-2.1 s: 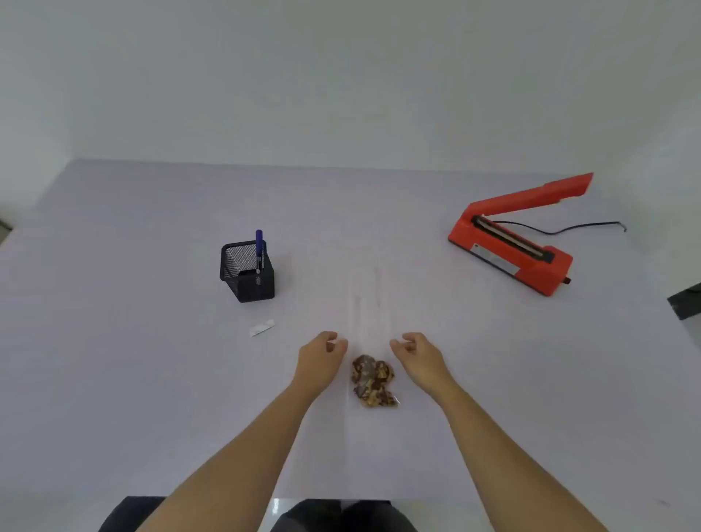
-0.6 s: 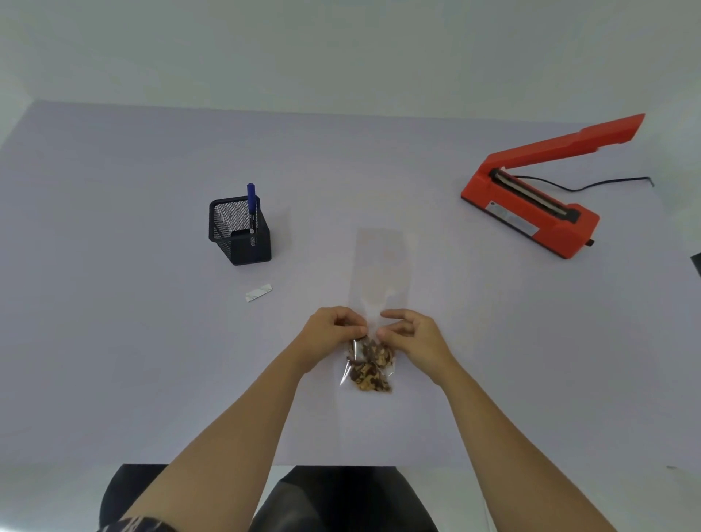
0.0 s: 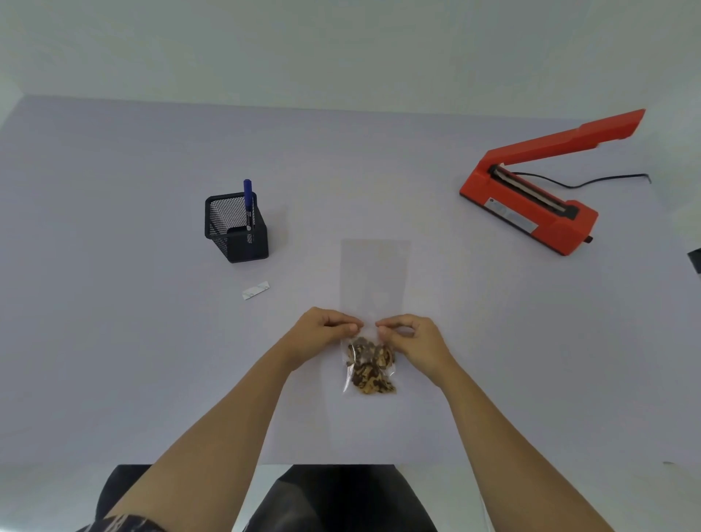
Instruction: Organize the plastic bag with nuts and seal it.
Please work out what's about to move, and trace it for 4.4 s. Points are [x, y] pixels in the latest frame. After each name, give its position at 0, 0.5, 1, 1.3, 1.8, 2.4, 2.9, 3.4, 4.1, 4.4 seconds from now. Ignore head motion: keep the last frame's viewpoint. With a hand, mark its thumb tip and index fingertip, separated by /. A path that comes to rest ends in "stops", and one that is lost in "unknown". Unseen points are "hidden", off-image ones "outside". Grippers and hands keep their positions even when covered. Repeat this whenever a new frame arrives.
left hand: [357, 328]/[362, 324] [356, 325]/[342, 292] [351, 320]/[356, 321] [357, 321]/[364, 302] [357, 325]/[354, 257] [354, 326]/[355, 317] [352, 327]/[358, 325] [360, 324]/[359, 324] [363, 321]/[361, 267] [361, 321]/[358, 255]
right hand: [378, 330]/[377, 323] [378, 331]/[400, 297] [378, 321]/[375, 318] [376, 316]/[375, 302] [370, 318]/[381, 262] [377, 318]/[374, 309] [374, 332]/[375, 320] [375, 328]/[374, 328] [381, 311]/[377, 281] [380, 310]/[377, 257]

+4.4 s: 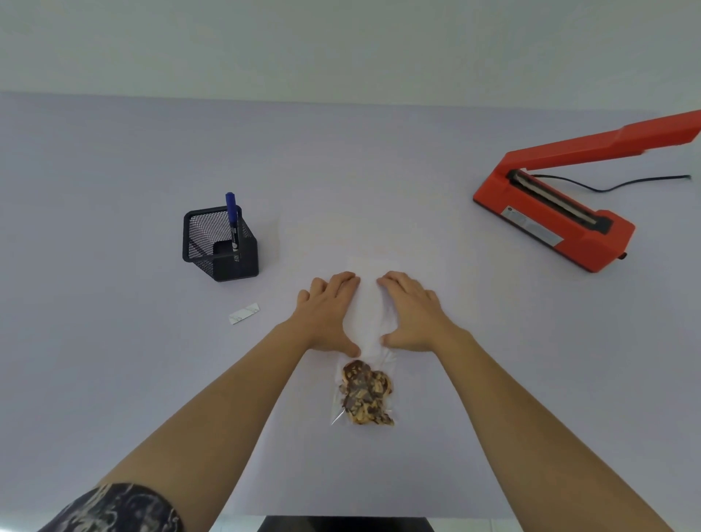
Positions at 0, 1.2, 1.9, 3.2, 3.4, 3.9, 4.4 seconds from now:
clear plastic bag of nuts: [367, 360] [369, 359] [406, 385] [406, 385] [406, 385] [385, 354] [458, 368]
red heat sealer: [554, 213] [554, 213] [558, 209] [558, 289] stops
left hand: [361, 350]/[358, 273] [369, 325]/[364, 275] [501, 233]/[484, 192] [435, 270]/[426, 237] [374, 293]/[349, 269] [362, 316]/[343, 303] [435, 314]/[438, 320]
right hand: [382, 337]/[379, 276] [381, 328]/[386, 272] [572, 250]/[613, 221] [558, 340]/[589, 315] [450, 336]/[457, 314] [395, 313]/[406, 302] [479, 326]/[475, 332]

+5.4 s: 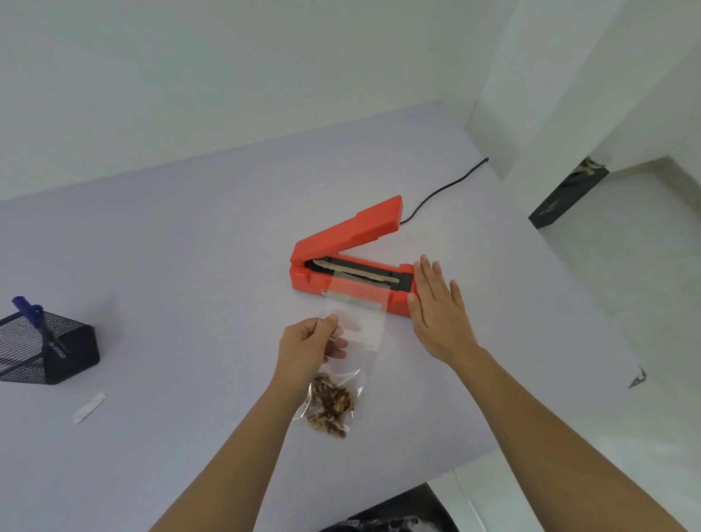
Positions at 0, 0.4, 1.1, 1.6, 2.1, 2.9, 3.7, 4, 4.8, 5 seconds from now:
right hand: [413, 293]/[419, 261] [415, 294]/[421, 262] [436, 261]/[446, 228] [408, 222]/[392, 209] [423, 255]/[413, 236] [420, 271]/[416, 249] [421, 273]/[416, 251] [420, 272]/[416, 250] [421, 273]/[416, 249] [419, 279]/[419, 245]

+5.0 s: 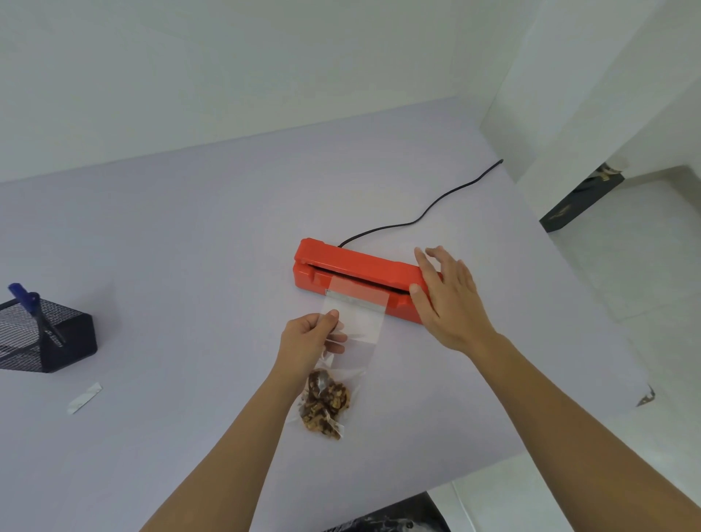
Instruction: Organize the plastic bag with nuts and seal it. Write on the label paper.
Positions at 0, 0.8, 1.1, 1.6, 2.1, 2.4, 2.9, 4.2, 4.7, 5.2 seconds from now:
clear plastic bag of nuts: [340, 363] [335, 365] [337, 365] [349, 354] [352, 345] [342, 341] [246, 404] [192, 433] stops
red heat sealer: [361, 280] [362, 278] [360, 276] [359, 276] [359, 275] [364, 274] [380, 261] stops
blue marker pen: [37, 314] [37, 314] [37, 314] [37, 314] [37, 314] [37, 314] [37, 314] [37, 314] [37, 314] [22, 319]
left hand: [334, 312]/[341, 330] [333, 314]/[339, 331] [334, 300]/[339, 313] [334, 283]/[341, 280] [333, 281]/[335, 280] [312, 299]/[316, 303] [197, 343]/[208, 346] outside outside/[11, 335] outside/[8, 337]
right hand: [419, 284]/[421, 248] [352, 222]/[378, 157] [393, 319]/[422, 257] [401, 317]/[421, 260] [400, 315]/[422, 258] [408, 314]/[435, 272] [269, 437]/[268, 426] [40, 301]/[53, 293] outside outside

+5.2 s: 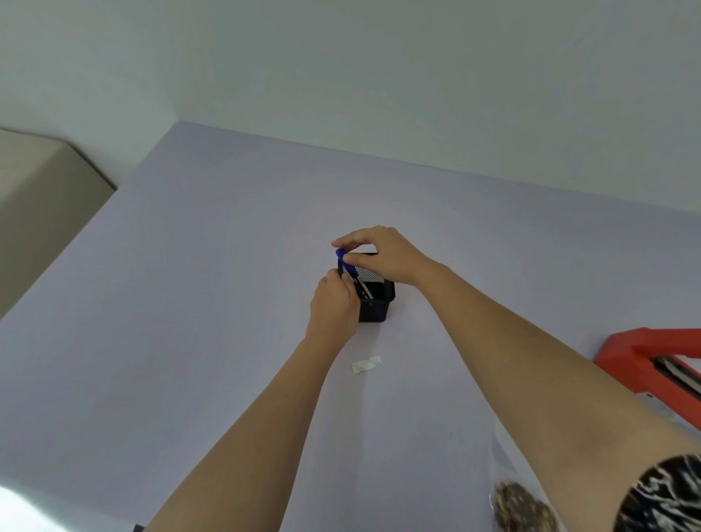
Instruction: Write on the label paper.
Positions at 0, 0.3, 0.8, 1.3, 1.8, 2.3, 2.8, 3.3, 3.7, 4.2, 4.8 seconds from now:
blue marker pen: [354, 273] [377, 253] [428, 227] [472, 254] [479, 283] [460, 358] [422, 360] [409, 354] stops
small blue marker cap: hidden [374, 291] [397, 274] [449, 306] [367, 386] [295, 368] stops
left hand: [344, 273]/[348, 285] [348, 277]/[345, 283] [397, 276]/[395, 288] [443, 307]/[447, 340] [356, 386]/[368, 391] [296, 373]/[294, 373] [349, 379]/[350, 368] [361, 366]/[360, 359] [358, 378]/[362, 365] [364, 367]/[361, 364] [362, 376]/[359, 366]
right hand: [346, 257]/[334, 243] [380, 227]/[368, 214] [462, 184]/[458, 167] [460, 246]/[472, 275] [472, 268]/[469, 309] [418, 346]/[431, 372] [383, 343]/[397, 366] [377, 336]/[385, 362] stops

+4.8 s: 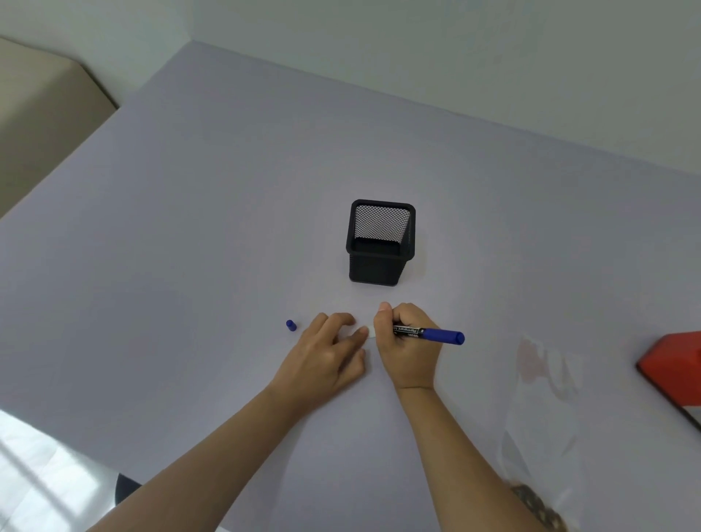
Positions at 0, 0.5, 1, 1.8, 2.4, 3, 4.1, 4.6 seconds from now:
left hand: [364, 344]/[362, 332] [364, 330]/[366, 327] [363, 326]/[358, 325] [352, 325]/[357, 325] [352, 325]/[357, 326] [353, 325]/[357, 325] [354, 324]/[357, 326] [359, 321]/[358, 322]

